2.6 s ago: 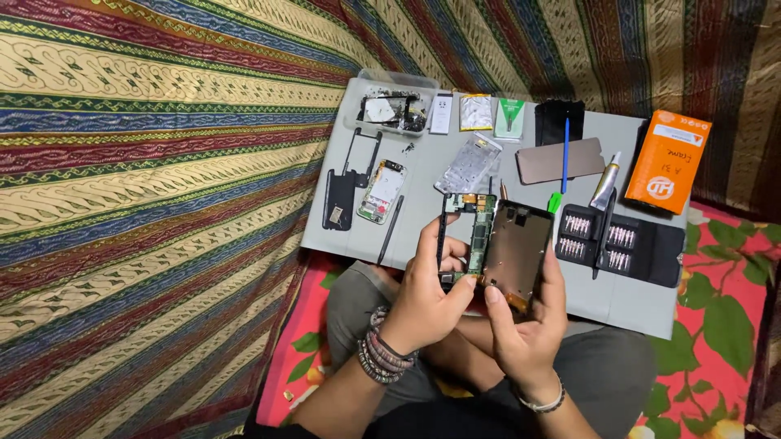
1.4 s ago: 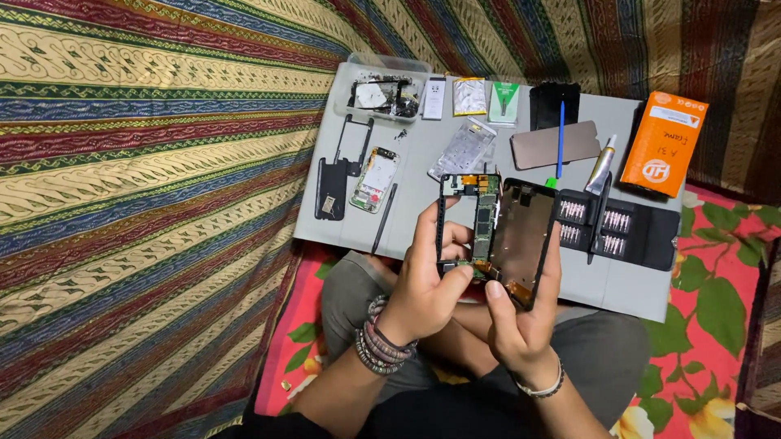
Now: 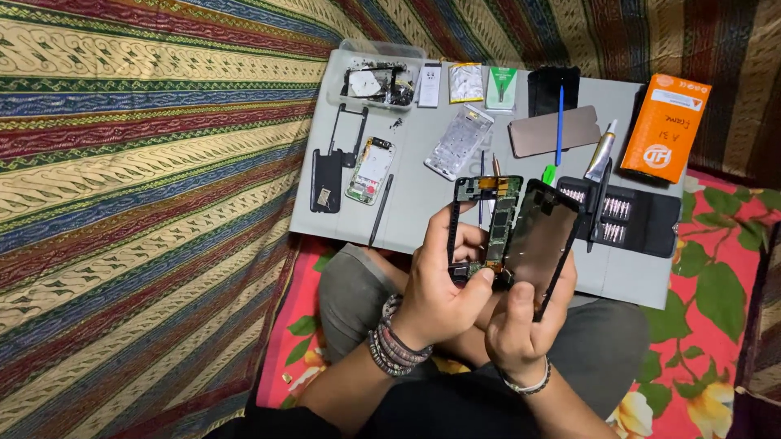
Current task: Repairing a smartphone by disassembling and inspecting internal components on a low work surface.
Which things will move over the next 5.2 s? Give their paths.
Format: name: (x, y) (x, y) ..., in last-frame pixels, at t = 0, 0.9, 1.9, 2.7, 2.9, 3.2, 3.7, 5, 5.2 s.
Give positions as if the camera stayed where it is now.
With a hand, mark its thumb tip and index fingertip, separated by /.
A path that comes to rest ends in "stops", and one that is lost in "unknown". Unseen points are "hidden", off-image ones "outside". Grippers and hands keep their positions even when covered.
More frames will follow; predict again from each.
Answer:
black phone frame with circuit board: (483, 229) (480, 234) (481, 229) (482, 229) (480, 230) (481, 229) (479, 229) (462, 218) (458, 216)
phone display panel with metal backing: (539, 248) (525, 251) (526, 247) (538, 246) (530, 247) (537, 245) (532, 246) (504, 233) (504, 227)
left hand: (482, 270)/(472, 205) (482, 267)/(474, 209) (483, 261)/(476, 205) (486, 264)/(476, 206) (484, 263)/(474, 206) (485, 266)/(475, 205) (485, 263)/(474, 206) (463, 248)/(456, 198) (461, 245)/(453, 195)
right hand: (529, 288)/(562, 241) (518, 296)/(552, 239) (522, 288)/(545, 234) (533, 290)/(562, 242) (526, 293)/(559, 245) (533, 292)/(562, 243) (528, 291)/(560, 246) (488, 266)/(516, 221) (503, 270)/(513, 219)

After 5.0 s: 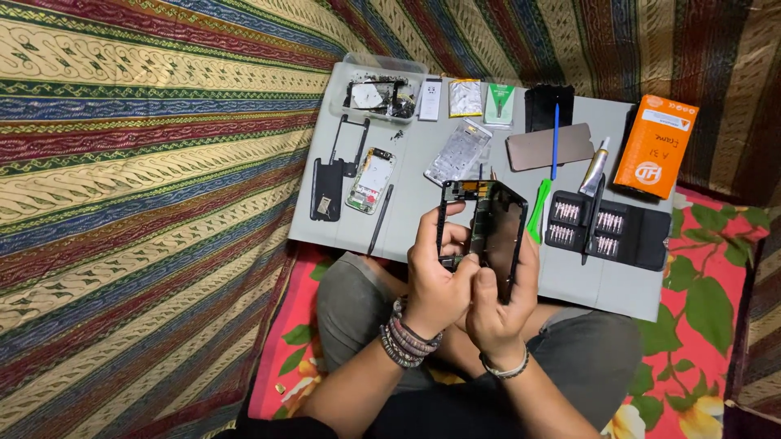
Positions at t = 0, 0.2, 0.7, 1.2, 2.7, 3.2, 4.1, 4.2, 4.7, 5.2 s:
phone display panel with metal backing: (504, 240) (504, 235) (513, 230) (517, 226) (519, 233) stops
right hand: (489, 272)/(516, 229) (503, 277)/(513, 227) (512, 266)/(516, 228) (521, 260)/(524, 219) (517, 271)/(527, 227) (506, 279)/(521, 228) (505, 277)/(524, 229) (506, 277)/(527, 231) (509, 276)/(523, 228) (511, 273)/(520, 226)

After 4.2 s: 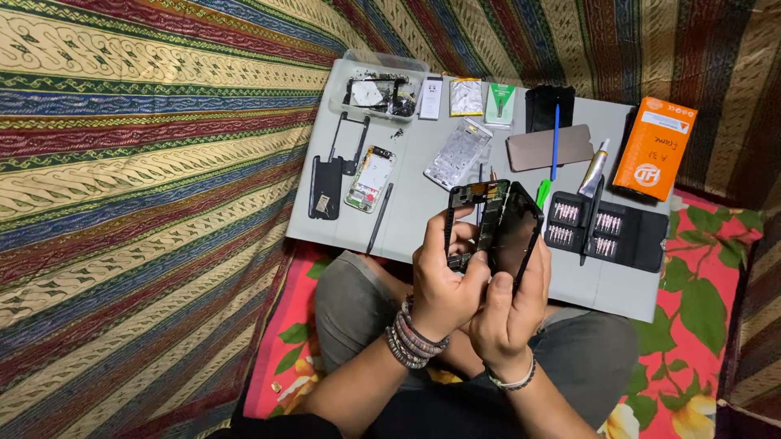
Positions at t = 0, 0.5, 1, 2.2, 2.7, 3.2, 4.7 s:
phone display panel with metal backing: (515, 238) (518, 236) (518, 236) (516, 233) (516, 231) (524, 228) (501, 228)
right hand: (509, 280)/(530, 233) (512, 278)/(526, 230) (515, 275)/(523, 228) (509, 274)/(528, 227) (513, 268)/(527, 224) (529, 266)/(527, 218) (489, 269)/(516, 217)

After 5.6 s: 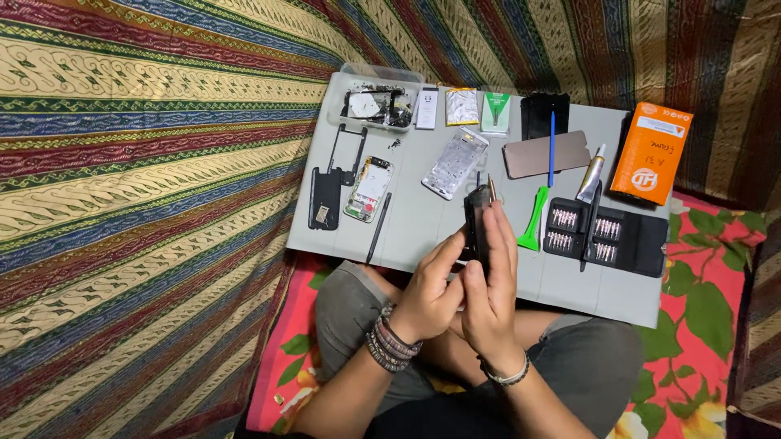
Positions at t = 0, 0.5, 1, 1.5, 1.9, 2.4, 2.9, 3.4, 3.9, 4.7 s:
black phone frame with circuit board: (475, 232) (458, 229) (443, 234) (435, 239) (445, 237) (449, 236) (437, 253) (440, 259) (435, 268) (451, 296)
phone display panel with metal backing: (484, 232) (465, 229) (448, 234) (440, 239) (449, 237) (454, 235) (442, 253) (445, 259) (440, 267) (454, 297)
left hand: (466, 264)/(480, 221) (466, 261)/(443, 210) (433, 239)/(427, 213) (414, 224)/(425, 237) (435, 235)/(428, 274) (444, 249)/(434, 281) (421, 235)/(418, 272) (422, 238)/(414, 272) (415, 235)/(420, 265) (443, 251)/(436, 285)
right hand: (475, 262)/(489, 211) (469, 255)/(473, 213) (462, 241)/(456, 218) (457, 254)/(440, 247) (463, 253)/(447, 263) (452, 261)/(453, 281) (450, 273)/(450, 295) (448, 282)/(450, 303) (447, 289)/(450, 310) (468, 260)/(462, 280)

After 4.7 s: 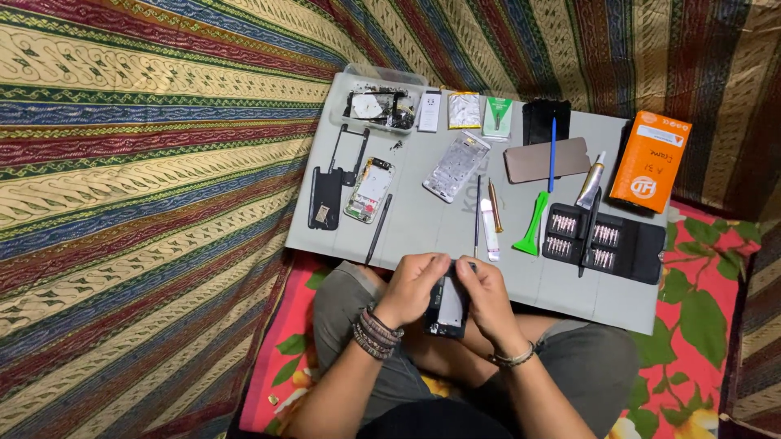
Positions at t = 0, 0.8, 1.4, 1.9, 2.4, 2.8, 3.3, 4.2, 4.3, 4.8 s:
black phone frame with circuit board: (449, 298) (455, 308) (456, 280) (451, 261) (445, 248) (443, 245) (431, 234) (429, 239) (429, 240) (432, 249)
phone display panel with metal backing: (453, 299) (459, 308) (460, 280) (455, 261) (448, 248) (447, 244) (436, 234) (432, 239) (433, 240) (435, 249)
left hand: (443, 252)/(435, 286) (448, 261)/(434, 290) (452, 257)/(439, 290) (449, 261)/(437, 289) (443, 255)/(444, 281) (443, 254)/(439, 285) (425, 224)/(427, 243) (424, 209)/(422, 229) (423, 208)/(423, 228) (428, 211)/(429, 231)
right hand: (467, 263)/(460, 283) (462, 263)/(462, 286) (472, 248)/(465, 272) (459, 256)/(454, 286) (443, 271)/(451, 292) (450, 261)/(451, 287) (443, 243)/(442, 266) (449, 232)/(438, 242) (445, 230)/(435, 241) (442, 216)/(430, 228)

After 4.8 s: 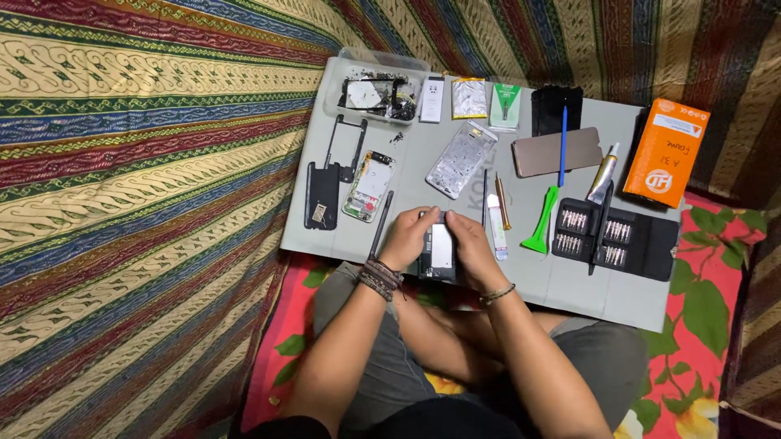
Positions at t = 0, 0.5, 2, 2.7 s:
black phone frame with circuit board: (438, 248) (439, 242) (441, 211) (443, 200)
phone display panel with metal backing: (442, 248) (443, 242) (446, 211) (448, 200)
right hand: (448, 212)/(435, 225) (447, 209)/(440, 224) (451, 217)/(446, 244) (444, 225)/(445, 243)

